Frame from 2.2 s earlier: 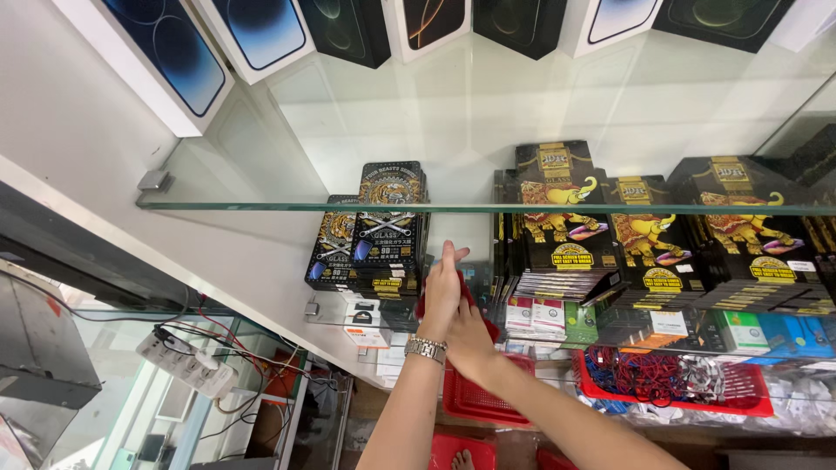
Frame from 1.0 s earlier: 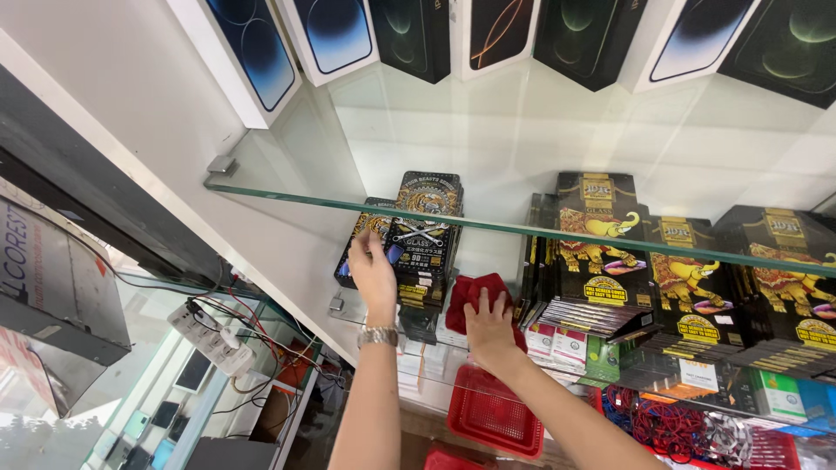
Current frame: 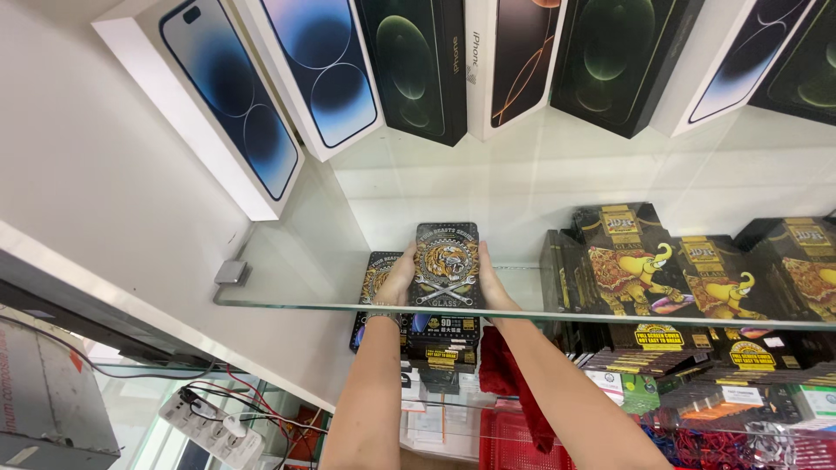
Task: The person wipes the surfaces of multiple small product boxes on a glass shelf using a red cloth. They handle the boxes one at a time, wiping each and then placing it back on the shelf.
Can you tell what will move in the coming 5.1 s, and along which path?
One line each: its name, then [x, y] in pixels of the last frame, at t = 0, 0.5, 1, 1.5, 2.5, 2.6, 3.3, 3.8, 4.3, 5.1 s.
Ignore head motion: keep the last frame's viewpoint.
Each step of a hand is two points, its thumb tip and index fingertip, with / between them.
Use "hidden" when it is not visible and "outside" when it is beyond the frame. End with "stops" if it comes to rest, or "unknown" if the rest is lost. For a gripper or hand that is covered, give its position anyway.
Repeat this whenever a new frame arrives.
red cloth: [507, 376] [512, 344] [539, 385] [780, 452] outside outside outside outside outside outside
black and gold elephant box: hidden hidden hidden outside outside outside outside outside outside [733, 398]
left hand: [412, 242]/[423, 254] [437, 331]/[433, 313] [510, 336]/[519, 325] [815, 363]/[823, 357] outside outside outside outside [777, 388]/[778, 360] [661, 406]/[666, 364]
right hand: [483, 243]/[464, 252] [508, 344]/[500, 319] [522, 415]/[506, 395] [716, 442]/[696, 422] outside outside outside outside outside outside

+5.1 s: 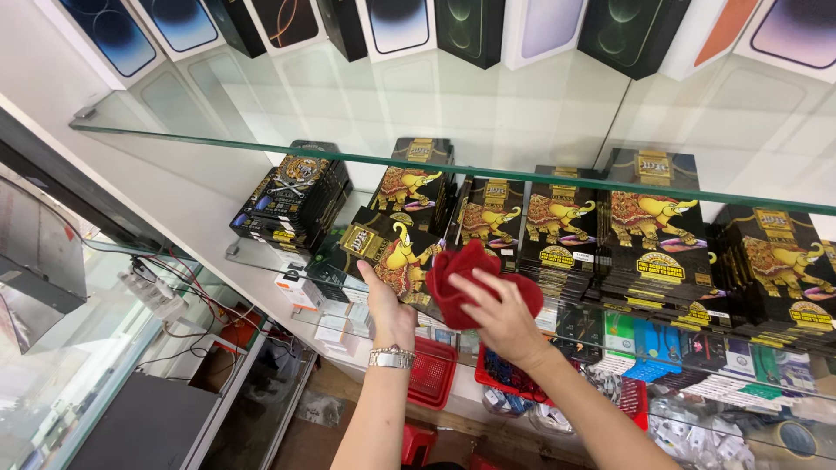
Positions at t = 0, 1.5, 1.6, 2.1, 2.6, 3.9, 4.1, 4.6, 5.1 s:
red cloth: [475, 287] [470, 222] [470, 222] [470, 222] [487, 224] [670, 232] [623, 209] [505, 235] [466, 214]
black and gold elephant box: [402, 261] [335, 225] [336, 223] [335, 210] [339, 220] stops
black and gold elephant box: [656, 218] [656, 218] [656, 218] [656, 218] [656, 218] [651, 195] [605, 175] [476, 240] [463, 284]
left hand: [358, 262]/[388, 244] [311, 252]/[311, 256] [313, 251]/[310, 256] [315, 245]/[319, 254] [394, 190]/[403, 207] [634, 206]/[626, 174] [582, 184]/[608, 187] [446, 211]/[479, 210] [453, 256]/[461, 248]
right hand: [480, 322]/[464, 309] [346, 254]/[362, 248] [336, 257]/[359, 251] [324, 245]/[353, 235] [449, 202]/[458, 187] [671, 220]/[715, 189] [593, 249]/[630, 207] [503, 264]/[521, 238] [485, 234]/[477, 183]

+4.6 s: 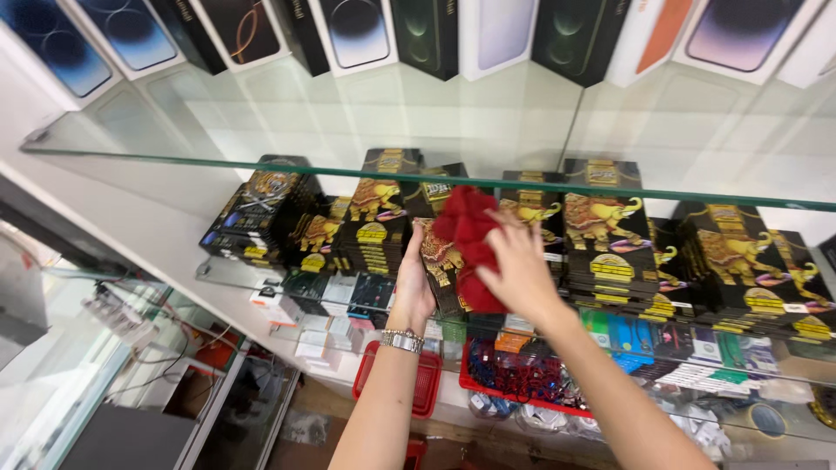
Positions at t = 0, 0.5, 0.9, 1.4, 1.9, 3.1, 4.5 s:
red cloth: [473, 242] [437, 224] [471, 221] [489, 223] [431, 232] [457, 244] [465, 249]
black and gold elephant box: [447, 248] [436, 292] [428, 279] [449, 270] [434, 266] [349, 241] [313, 233]
left hand: [416, 222]/[448, 220] [425, 265]/[433, 256] [427, 275]/[430, 268] [437, 256]/[443, 251] [390, 233]/[421, 220] [319, 239]/[327, 231] [286, 274]/[294, 276]
right hand: [472, 269]/[487, 244] [455, 242]/[443, 194] [463, 211]/[474, 186] [487, 209]/[490, 204] [422, 274]/[426, 239] [448, 243]/[462, 228] [309, 273]/[332, 262]

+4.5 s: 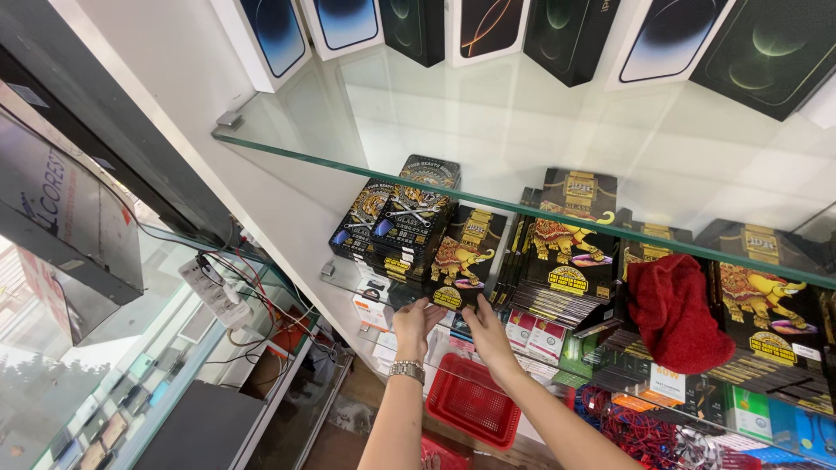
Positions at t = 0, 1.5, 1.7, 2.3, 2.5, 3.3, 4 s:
red cloth: [675, 313] [675, 313] [675, 313] [675, 313] [690, 320] [740, 270] [658, 268]
black and gold elephant box: [462, 258] [492, 267] stops
black and gold elephant box: outside outside outside [746, 289] [659, 287] [722, 385] [670, 334]
left hand: [425, 299]/[430, 301] outside outside [681, 261]/[692, 258] [599, 245]/[610, 244] [697, 348]/[692, 343] [613, 267]/[643, 270]
right hand: [466, 310]/[482, 297] outside outside [753, 346]/[792, 289] [670, 344]/[690, 292] [779, 266]/[801, 238] [646, 324]/[667, 294]

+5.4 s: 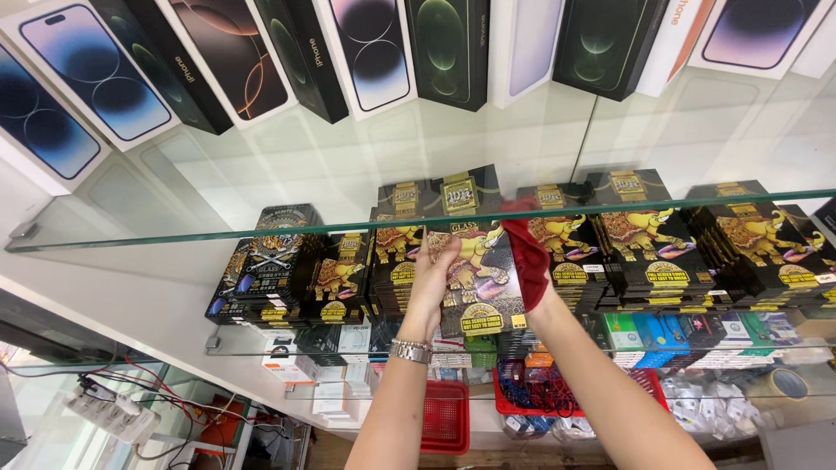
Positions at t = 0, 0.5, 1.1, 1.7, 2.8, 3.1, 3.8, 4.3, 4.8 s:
red cloth: [526, 255] [481, 259] [499, 274] stops
black and gold elephant box: [473, 257] [404, 259] [312, 299] [336, 295] [340, 276] stops
black and gold elephant box: [643, 232] [643, 232] [643, 232] [643, 232] [643, 232] [643, 232] [636, 227] [483, 228] [429, 236]
left hand: [456, 243]/[441, 231] [393, 243]/[381, 236] [289, 292]/[279, 280] [310, 338]/[312, 339] [328, 279]/[336, 279] [476, 239]/[485, 238] [609, 223]/[591, 219] [459, 219]/[473, 213] [399, 227]/[406, 220]
right hand: [509, 227]/[484, 224] [479, 253]/[491, 232] [346, 328]/[337, 314] [357, 332]/[355, 329] [372, 289]/[367, 292] [510, 238]/[503, 235] [677, 234]/[675, 229] [542, 233]/[540, 222] [491, 272]/[500, 262]

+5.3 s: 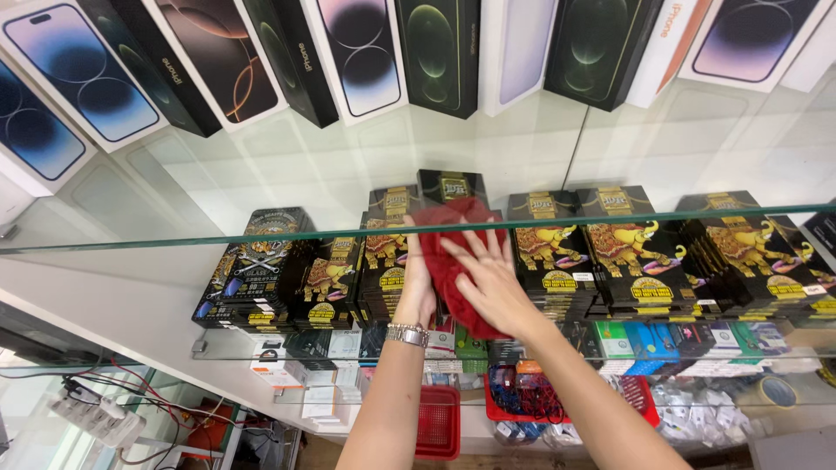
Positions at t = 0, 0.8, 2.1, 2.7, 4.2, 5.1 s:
red cloth: [464, 261] [481, 238] [501, 209] [474, 240] [476, 268] [476, 268]
black and gold elephant box: [455, 228] [452, 309] [459, 300] [443, 274] [321, 289] [322, 263]
left hand: [413, 226]/[446, 224] [465, 291]/[466, 278] [459, 282]/[459, 274] [439, 261]/[440, 251] [286, 301]/[299, 304] [316, 298]/[324, 314]
right hand: [457, 276]/[441, 239] [487, 222]/[490, 206] [488, 224]/[498, 192] [469, 223]/[489, 192] [343, 324]/[344, 323] [311, 311]/[331, 282]

